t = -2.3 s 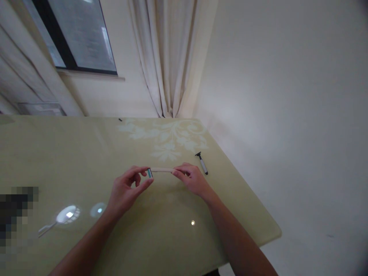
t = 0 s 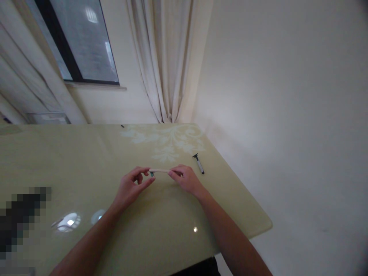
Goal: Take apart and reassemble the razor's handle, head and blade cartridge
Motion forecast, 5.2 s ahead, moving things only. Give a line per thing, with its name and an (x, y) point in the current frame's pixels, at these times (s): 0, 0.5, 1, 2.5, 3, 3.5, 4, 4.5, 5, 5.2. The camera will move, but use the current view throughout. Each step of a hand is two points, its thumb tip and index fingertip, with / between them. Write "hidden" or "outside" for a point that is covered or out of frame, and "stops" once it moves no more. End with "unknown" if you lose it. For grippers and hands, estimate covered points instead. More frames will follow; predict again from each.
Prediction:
white toothbrush: (166, 171) (168, 184) (173, 179) (174, 183) (171, 189) (173, 185) (219, 150) (216, 155) (213, 159) (213, 160)
razor blade cartridge: (152, 174) (153, 173) (153, 172) (153, 173) (151, 172) (150, 172) (172, 179) (188, 164) stops
left hand: (153, 177)/(151, 171) (154, 174)/(152, 167) (154, 176)/(152, 168) (154, 175)/(152, 168) (153, 175)/(151, 167) (152, 175)/(150, 167) (171, 183)/(170, 175) (189, 167)/(187, 162) stops
right hand: (169, 172)/(169, 175) (169, 170)/(168, 171) (172, 168)/(171, 170) (170, 168)/(170, 170) (169, 170)/(169, 171) (169, 171)/(168, 171) (206, 146)/(201, 147) (207, 159)/(205, 162) (209, 165)/(208, 166) (210, 166)/(208, 166)

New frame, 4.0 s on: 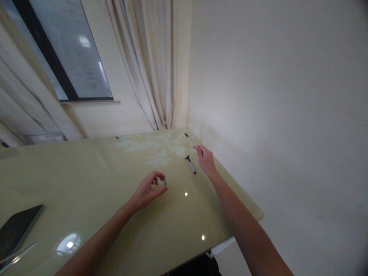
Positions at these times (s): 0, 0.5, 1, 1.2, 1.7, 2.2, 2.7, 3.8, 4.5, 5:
white toothbrush: (194, 146) (199, 152) (199, 157) (198, 157) (199, 158) (197, 156) (197, 156) (195, 159) (150, 166) (151, 169)
silver and black razor handle: (191, 166) (191, 166) (191, 166) (191, 166) (191, 166) (191, 165) (187, 166) (146, 177) stops
razor blade cartridge: (165, 182) (182, 166) (182, 166) (182, 167) (182, 167) (178, 166) (128, 177) (128, 179) stops
razor blade cartridge: (187, 157) (187, 157) (187, 157) (187, 157) (187, 157) (187, 158) (180, 160) (142, 166) stops
left hand: (165, 186)/(164, 179) (183, 169)/(181, 165) (184, 171)/(181, 167) (184, 171)/(182, 167) (184, 171)/(181, 165) (180, 170)/(178, 167) (130, 178)/(128, 176) (131, 179)/(131, 177) (147, 184)/(141, 191) (148, 184)/(143, 192)
right hand: (197, 147)/(192, 149) (201, 160)/(200, 162) (203, 166)/(203, 167) (204, 166)/(203, 166) (203, 164)/(203, 163) (188, 167)/(189, 165) (188, 169)/(186, 166) (199, 163)/(200, 159) (159, 175)/(156, 171) (157, 177)/(158, 173)

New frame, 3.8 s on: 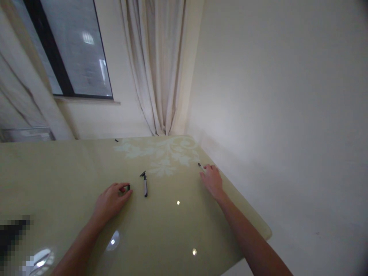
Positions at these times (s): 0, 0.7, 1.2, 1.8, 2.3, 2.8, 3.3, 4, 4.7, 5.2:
white toothbrush: (204, 171) (160, 177) stops
silver and black razor handle: (145, 186) (144, 185) (146, 185) (141, 186) (161, 188) (170, 188) (168, 199) (182, 183) (194, 169) (186, 175)
razor blade cartridge: (142, 173) (142, 173) (143, 174) (141, 174) (163, 168) (166, 183) (163, 196) (164, 189) (190, 176) (190, 176)
left hand: (130, 188)/(129, 185) (148, 194)/(141, 201) (149, 194)/(143, 203) (145, 192)/(140, 202) (161, 196)/(157, 206) (156, 193)/(155, 180) (163, 204)/(165, 189) (164, 195)/(165, 184) (187, 181)/(184, 171) (126, 196)/(122, 185)
right hand: (201, 173)/(202, 169) (161, 185)/(158, 180) (158, 187)/(159, 182) (172, 188)/(178, 192) (170, 179)/(163, 189) (172, 185)/(167, 198) (170, 196)/(170, 211) (183, 174)/(182, 191) (197, 161)/(194, 175) (187, 166)/(183, 181)

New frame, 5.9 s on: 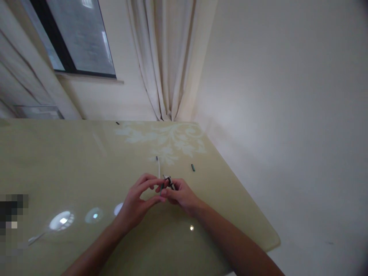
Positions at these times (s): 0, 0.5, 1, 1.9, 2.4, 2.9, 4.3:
left hand: (165, 196)/(165, 182) (164, 192)/(165, 186) (159, 188)/(160, 177) (159, 192)/(160, 178) stops
right hand: (159, 192)/(158, 192) (162, 190)/(163, 186) (168, 182)/(165, 177) (165, 189)/(163, 183) (166, 188)/(163, 183) (166, 189)/(165, 184) (168, 189)/(166, 185)

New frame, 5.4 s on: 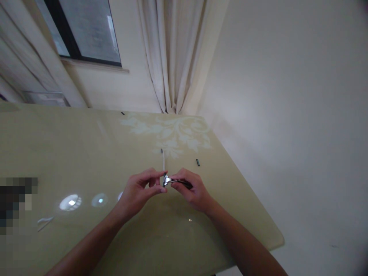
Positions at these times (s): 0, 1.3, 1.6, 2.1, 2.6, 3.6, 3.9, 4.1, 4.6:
silver and black razor handle: (178, 182) (178, 182) (175, 186) (174, 191) (174, 189) stops
razor blade cartridge: (164, 182) (166, 182) (166, 185) stops
left hand: (167, 188)/(167, 174) (167, 188)/(169, 174) (167, 192)/(170, 179) (167, 199)/(172, 181) (166, 198)/(170, 180) (166, 193)/(166, 180) stops
right hand: (172, 186)/(168, 180) (172, 186)/(171, 190) (175, 187)/(168, 201) (174, 191)/(176, 205) (173, 191)/(174, 204) (170, 188)/(173, 199) (168, 188)/(172, 197) (168, 189)/(169, 196) (165, 193)/(167, 196)

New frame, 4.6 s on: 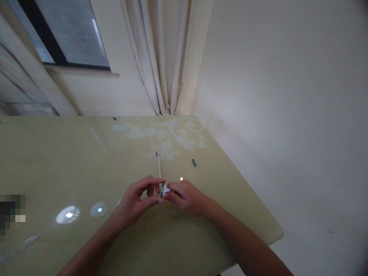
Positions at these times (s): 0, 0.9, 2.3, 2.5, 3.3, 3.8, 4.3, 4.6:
white toothbrush: (159, 167) (159, 169) (213, 146) (213, 146) (171, 175) (172, 174) (176, 173) (173, 175)
silver and black razor handle: (173, 191) (204, 157) (206, 164) stops
razor blade cartridge: (162, 190) (197, 150) (200, 154) stops
razor blade cartridge: (194, 163) (194, 163) (194, 163) (194, 162) (161, 185) (163, 185) (170, 188) (168, 190)
left hand: (163, 197)/(164, 183) (159, 178)/(153, 186) (193, 167)/(188, 157) (192, 163)/(189, 159) (167, 185)/(162, 174) (168, 189)/(165, 177) (169, 191)/(166, 181) (168, 191)/(169, 180)
right hand: (163, 197)/(166, 200) (200, 157)/(198, 160) (213, 146)/(206, 158) (212, 146)/(206, 158) (164, 178)/(168, 184) (165, 183)/(169, 189) (167, 181)/(168, 186) (164, 185)/(164, 188)

